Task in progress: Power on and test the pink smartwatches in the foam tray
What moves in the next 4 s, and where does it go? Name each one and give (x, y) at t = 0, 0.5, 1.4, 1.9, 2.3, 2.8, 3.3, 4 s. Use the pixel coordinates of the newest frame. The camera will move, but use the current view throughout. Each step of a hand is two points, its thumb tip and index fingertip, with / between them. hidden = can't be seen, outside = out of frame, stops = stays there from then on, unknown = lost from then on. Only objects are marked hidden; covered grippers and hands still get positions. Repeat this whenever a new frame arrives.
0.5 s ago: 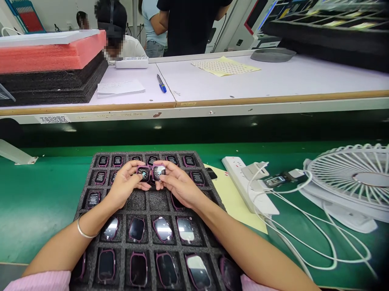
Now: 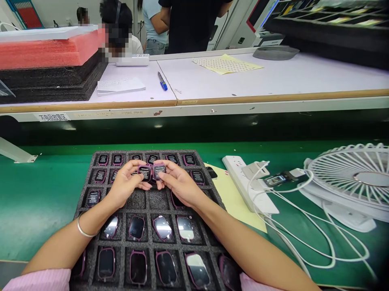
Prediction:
pink smartwatch: (145, 173) (145, 173) (147, 175) (146, 174) (145, 173) (139, 188) (115, 238) (141, 170)
pink smartwatch: (159, 171) (159, 172) (161, 173) (160, 173) (159, 172) (154, 171) (195, 279) (160, 166)
right hand: (157, 173)/(154, 164) (156, 177)/(153, 164) (156, 173)/(155, 166) (157, 174)/(154, 165) (156, 176)/(153, 164) (154, 180)/(151, 159) outside/(173, 241) (161, 170)/(157, 157)

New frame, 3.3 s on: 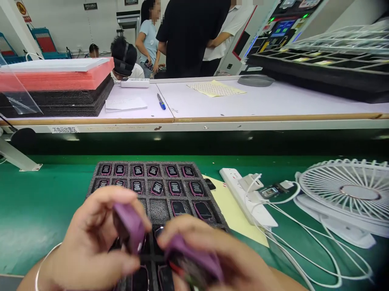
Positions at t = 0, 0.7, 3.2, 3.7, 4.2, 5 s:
pink smartwatch: (129, 228) (144, 179) hidden hidden (131, 171) (147, 180)
pink smartwatch: (193, 263) (161, 176) hidden hidden (196, 172) (162, 178)
left hand: (143, 255)/(133, 194) (149, 180)/(144, 168) unknown
right hand: (199, 282)/(175, 232) (163, 179)/(158, 167) unknown

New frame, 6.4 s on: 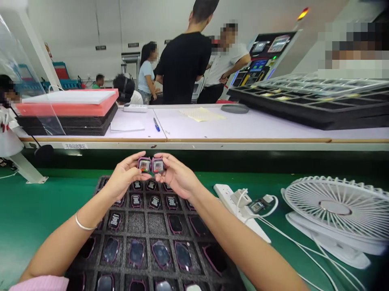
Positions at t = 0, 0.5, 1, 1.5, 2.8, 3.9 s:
pink smartwatch: (145, 165) (144, 79) (149, 57) (145, 158) (141, 200) (141, 200)
pink smartwatch: (158, 166) (169, 74) (181, 47) (162, 159) (154, 201) (157, 200)
left hand: (143, 171)/(145, 153) (153, 94)/(144, 55) (158, 74)/(150, 20) (153, 167)/(146, 141) (144, 202)/(141, 189) (142, 197)/(142, 192)
right hand: (160, 158)/(156, 157) (169, 94)/(166, 60) (182, 72)/(178, 25) (163, 169)/(158, 147) (155, 209)/(151, 192) (154, 201)/(154, 192)

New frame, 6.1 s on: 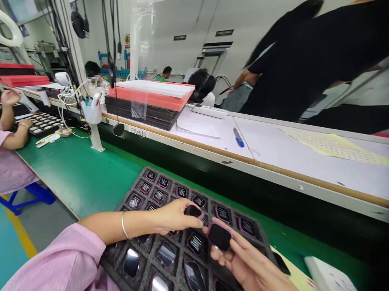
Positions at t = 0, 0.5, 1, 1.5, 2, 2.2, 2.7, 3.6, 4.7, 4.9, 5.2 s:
pink smartwatch: (193, 213) (190, 205) (185, 208) (185, 205) (185, 206) (185, 205) (186, 205) (185, 205) (188, 201) (191, 203) (193, 206)
pink smartwatch: (219, 236) (210, 225) (203, 217) (209, 214) (212, 217) (212, 218) (213, 218) (214, 219) (210, 212) (213, 214) (213, 214)
left hand: (206, 226)/(203, 214) (196, 224)/(197, 209) (190, 221)/(189, 202) (190, 212)/(193, 201) (192, 213)/(193, 202) (192, 212)/(193, 200) (193, 213)/(194, 200) (192, 214)/(193, 201) (198, 209)/(191, 194) (198, 203)/(192, 192) (199, 207)/(194, 194)

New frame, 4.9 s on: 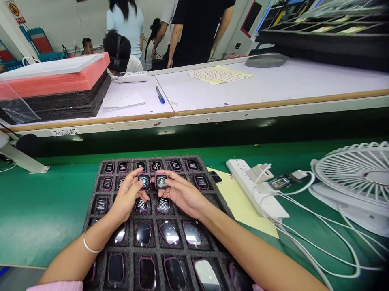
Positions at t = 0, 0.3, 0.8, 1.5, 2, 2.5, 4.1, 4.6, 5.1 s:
pink smartwatch: (143, 182) (146, 183) (147, 185) (147, 185) (148, 188) (148, 188) hidden (80, 214) (75, 217)
pink smartwatch: (161, 181) (161, 181) (161, 184) (161, 184) (163, 186) (163, 186) hidden hidden (251, 247)
left hand: (146, 180)/(142, 169) (148, 182)/(145, 170) (150, 186)/(146, 177) (151, 187)/(146, 177) (146, 182)/(148, 179) (150, 186)/(148, 180) unknown
right hand: (163, 180)/(157, 172) (160, 184)/(156, 173) (160, 186)/(156, 176) (159, 189)/(155, 175) (161, 181)/(158, 177) (159, 187)/(158, 178) unknown

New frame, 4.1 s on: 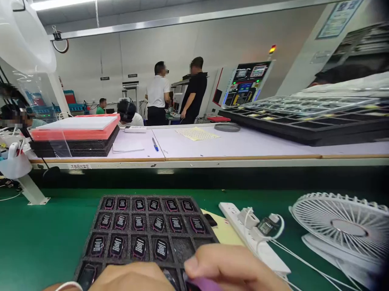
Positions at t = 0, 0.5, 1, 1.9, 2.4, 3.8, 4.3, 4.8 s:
pink smartwatch: hidden (79, 247) (69, 255) (148, 196) (143, 188) (150, 190) stops
pink smartwatch: hidden hidden outside (169, 200) (164, 192) stops
dark gray foam tray: (150, 263) (153, 266) (151, 260) (148, 230) stops

